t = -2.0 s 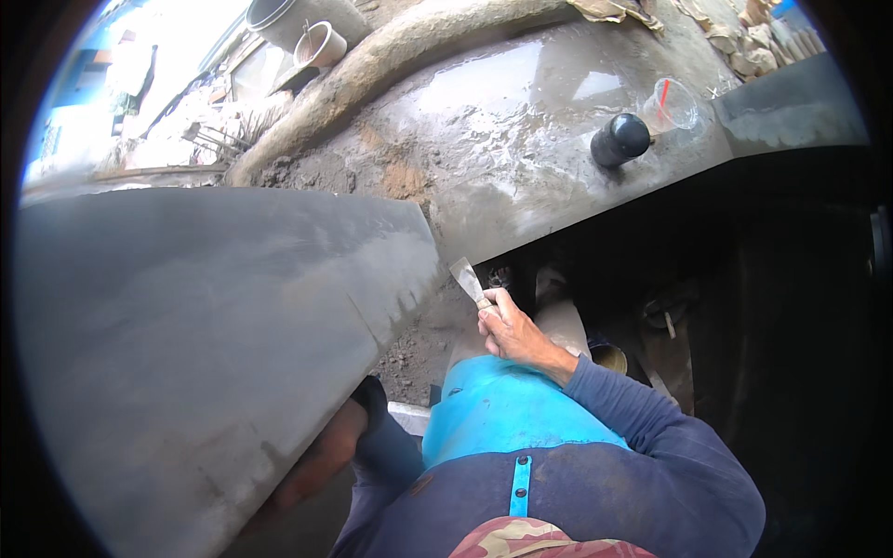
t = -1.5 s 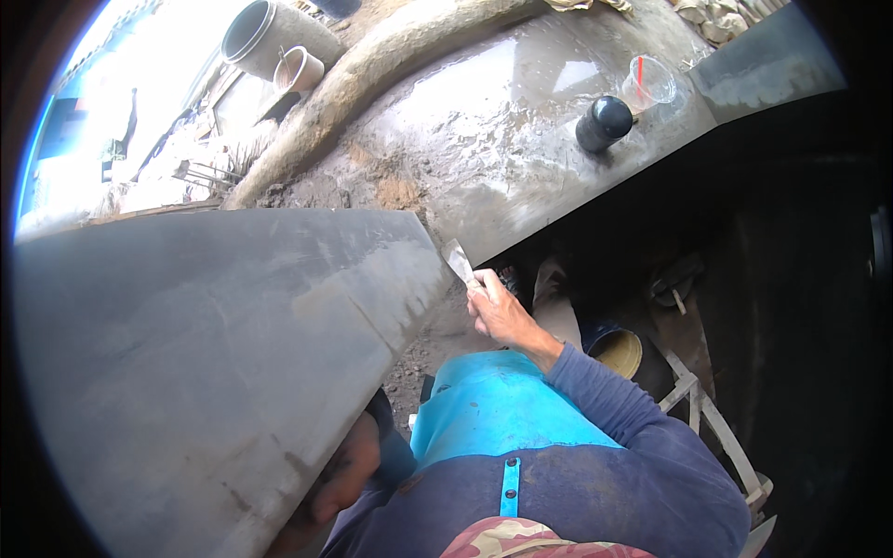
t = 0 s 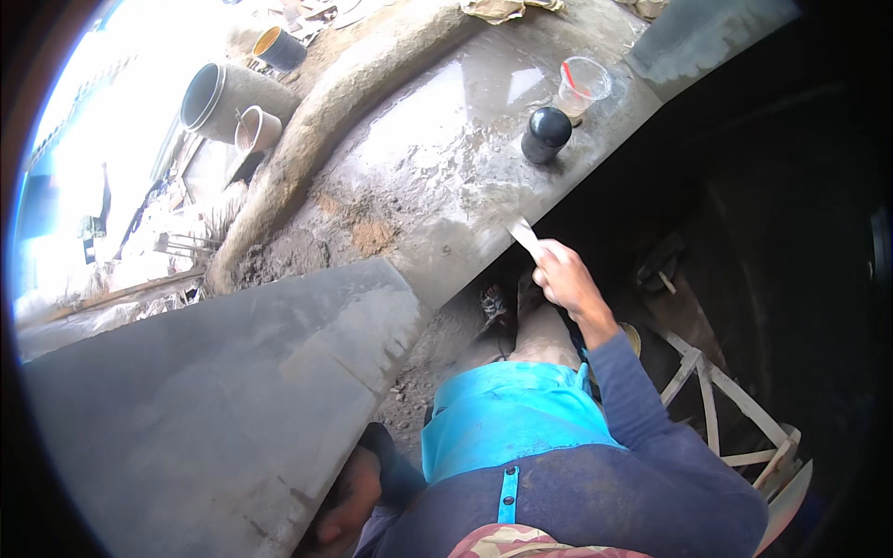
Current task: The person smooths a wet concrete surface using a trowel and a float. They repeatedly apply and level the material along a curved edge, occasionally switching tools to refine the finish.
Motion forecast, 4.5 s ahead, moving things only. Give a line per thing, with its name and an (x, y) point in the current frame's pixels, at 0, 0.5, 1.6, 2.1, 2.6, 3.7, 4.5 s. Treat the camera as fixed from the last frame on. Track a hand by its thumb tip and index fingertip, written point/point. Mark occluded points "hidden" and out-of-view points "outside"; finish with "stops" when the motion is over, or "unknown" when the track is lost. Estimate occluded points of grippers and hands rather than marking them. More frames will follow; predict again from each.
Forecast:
metal putty knife: (527, 240) (538, 229) (504, 186) (547, 207) (550, 217) (471, 269) (450, 281)
right hand: (526, 254)/(522, 246) (553, 256)/(539, 232) (516, 206)/(507, 197) (578, 209)/(549, 207) (568, 210)/(546, 219) (482, 271)/(467, 272) (469, 279)/(448, 280)

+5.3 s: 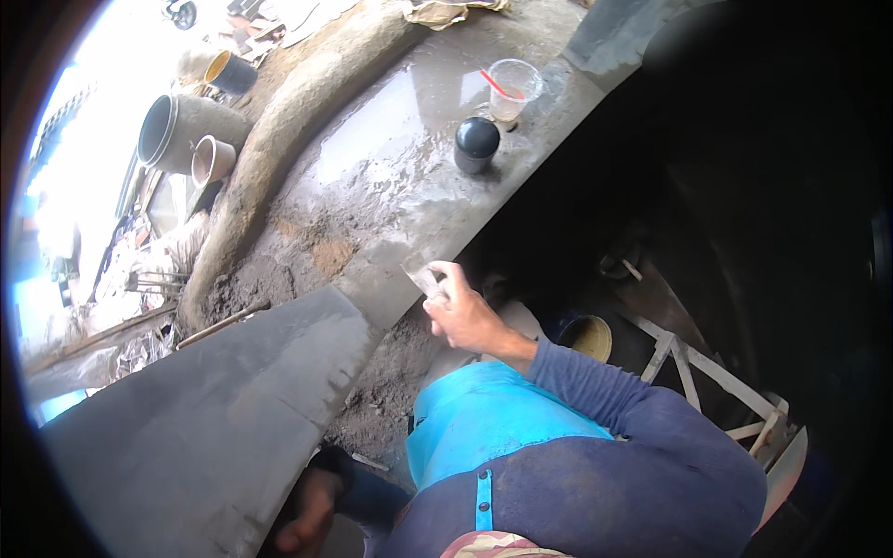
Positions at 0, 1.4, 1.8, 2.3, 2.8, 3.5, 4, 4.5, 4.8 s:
metal putty knife: (424, 278) (442, 232) (454, 235) (465, 224) (470, 218) (464, 190) (453, 199) (476, 199) (485, 196)
black bottle: (476, 144) (476, 144) (476, 144) (478, 145) (387, 246) stops
left hand: (259, 509)/(235, 541) (430, 260)/(430, 239) (438, 255)/(442, 235) (455, 254)/(456, 230) (467, 267)/(460, 256) (464, 221)/(455, 205) (451, 223)/(445, 210) (471, 223)/(468, 203) (482, 218)/(478, 203)
right hand: (432, 294)/(435, 265) (579, 278)/(563, 280) (596, 272)/(582, 272) (459, 178)/(485, 128) (398, 270)/(370, 229) (585, 232)/(581, 207) (622, 250)/(614, 236) (633, 249)/(627, 235) (638, 242)/(631, 228)

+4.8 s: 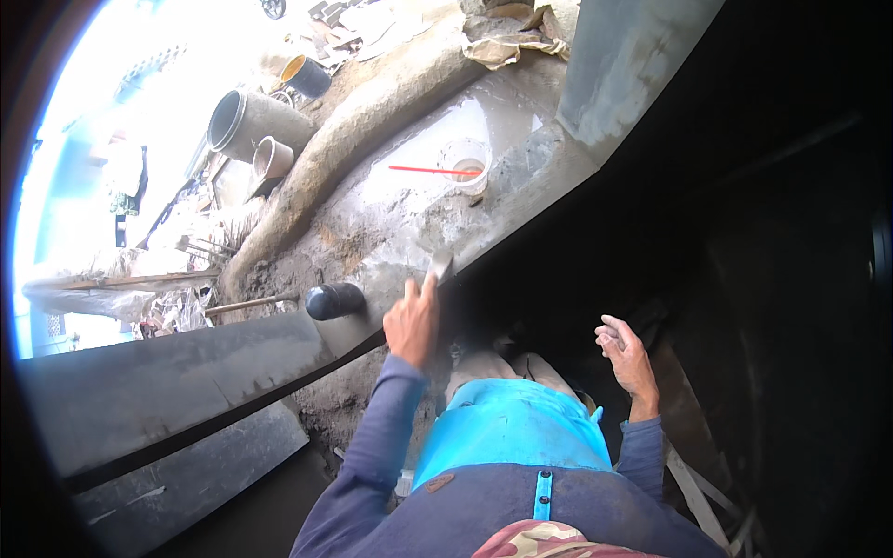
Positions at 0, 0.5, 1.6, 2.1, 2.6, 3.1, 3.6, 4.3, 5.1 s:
metal putty knife: (438, 266) (437, 219) (487, 235) (483, 235) (479, 234) (448, 245) (418, 251) (408, 293) (462, 236)
clear plastic cup with red straw: (467, 166) (467, 166) (401, 137) hidden hidden hidden hidden hidden hidden
left hand: (429, 287)/(430, 272) (434, 250)/(435, 237) (483, 264)/(478, 238) (486, 269)/(485, 268) (466, 258)/(466, 239) (443, 262)/(445, 250) (412, 272)/(416, 255) (394, 313)/(402, 292) (448, 257)/(459, 238)
right hand: (599, 337)/(602, 320) (553, 313)/(559, 284) (416, 152)/(415, 101) (172, 343)/(127, 334) (584, 272)/(575, 250) (625, 303)/(619, 284) stops

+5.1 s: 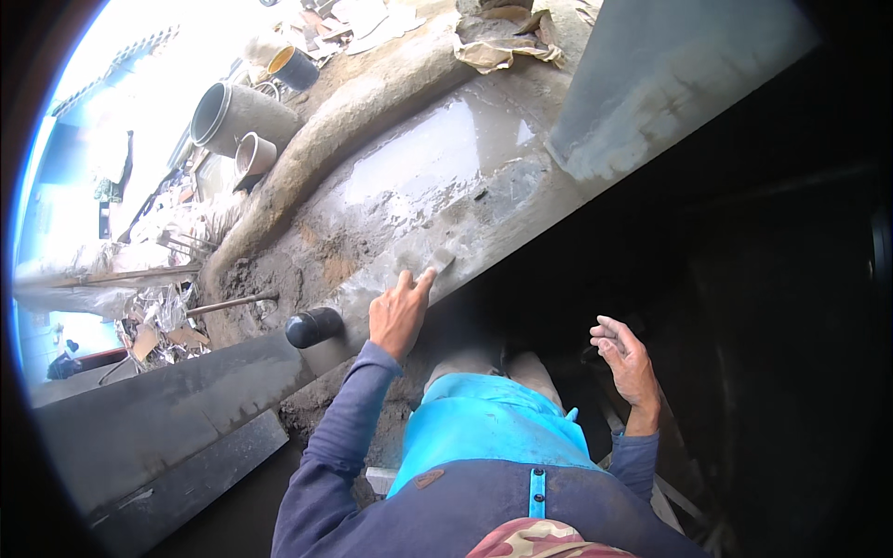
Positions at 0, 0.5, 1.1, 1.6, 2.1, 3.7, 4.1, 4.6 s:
metal putty knife: (438, 265) (450, 219) (473, 248) (473, 276) (507, 231) (518, 234) (555, 201) (547, 220)
left hand: (424, 286)/(435, 268) (430, 253)/(438, 235) (449, 270)/(467, 245) (464, 302)/(476, 270) (490, 253)/(503, 223) (494, 252)/(513, 230) (534, 224)/(551, 203) (529, 248)/(544, 225)
right hand: (600, 339)/(599, 318) (607, 351)/(610, 330) (632, 306)/(655, 271) (795, 128)/(799, 120) (785, 118)/(780, 107) (766, 119)/(747, 140) (756, 110)/(743, 107) (757, 110)/(745, 102)

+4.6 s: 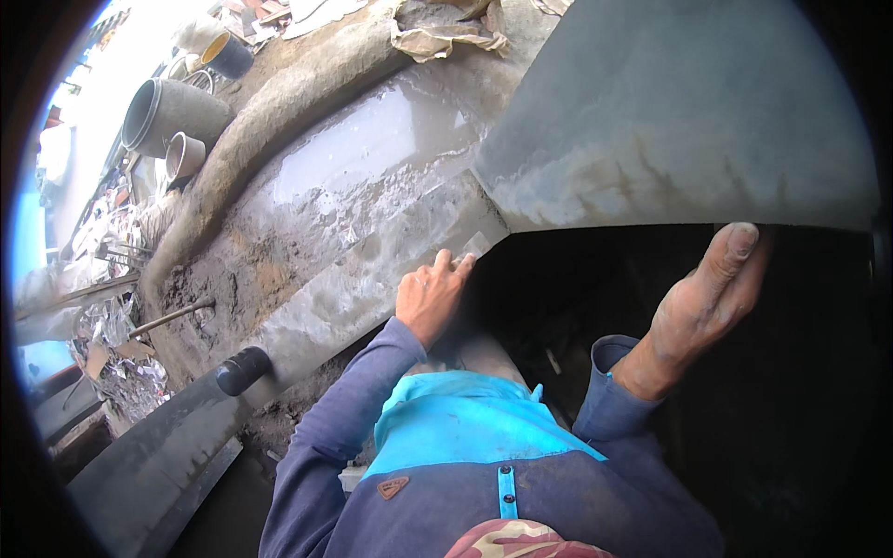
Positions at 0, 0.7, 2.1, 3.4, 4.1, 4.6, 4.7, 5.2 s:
metal putty knife: (474, 248) (460, 259) (415, 261) (474, 256) (439, 277) (486, 254) (450, 255) (434, 268)
left hand: (453, 280)/(470, 254) (435, 292)/(453, 265) (410, 284)/(410, 271) (396, 365)/(396, 354) (384, 374)/(387, 365) (372, 385)/(375, 375) (376, 381)/(379, 372) (379, 382)/(382, 370)
right hand: (750, 222)/(732, 182) (742, 217)/(737, 175) (525, 300)/(522, 285) (504, 264)/(487, 250) (477, 269)/(447, 270) (513, 259)/(493, 245) (485, 256)/(464, 248) (469, 257)/(442, 256)

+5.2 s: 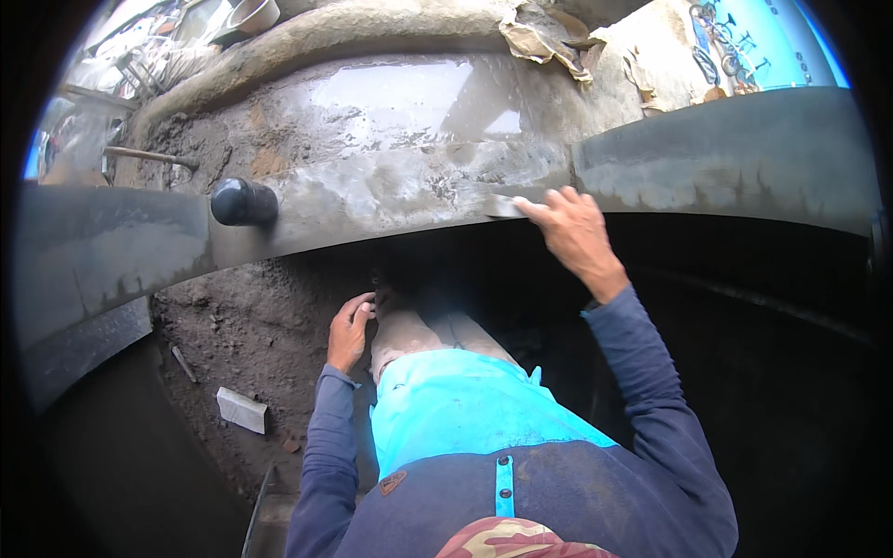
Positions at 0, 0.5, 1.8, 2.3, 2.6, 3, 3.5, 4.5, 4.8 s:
metal putty knife: (509, 206) (508, 217) (402, 225) (362, 233) (343, 239) (402, 236) (403, 217) (436, 210) (431, 211)
left hand: (367, 303)/(372, 293) (351, 316)/(355, 308) (338, 317)/(344, 308) (318, 319)/(322, 311) (312, 321)/(317, 313) (310, 320)/(315, 310) (314, 305)/(320, 296) (327, 296)/(332, 289) (331, 292)/(337, 284)
right hand: (548, 213)/(523, 200) (549, 226)/(522, 214) (442, 228)/(416, 216) (401, 236)/(370, 225) (375, 241)/(347, 231) (438, 247)/(415, 231) (429, 241)/(418, 221) (441, 234)/(443, 214) (435, 234)/(440, 229)

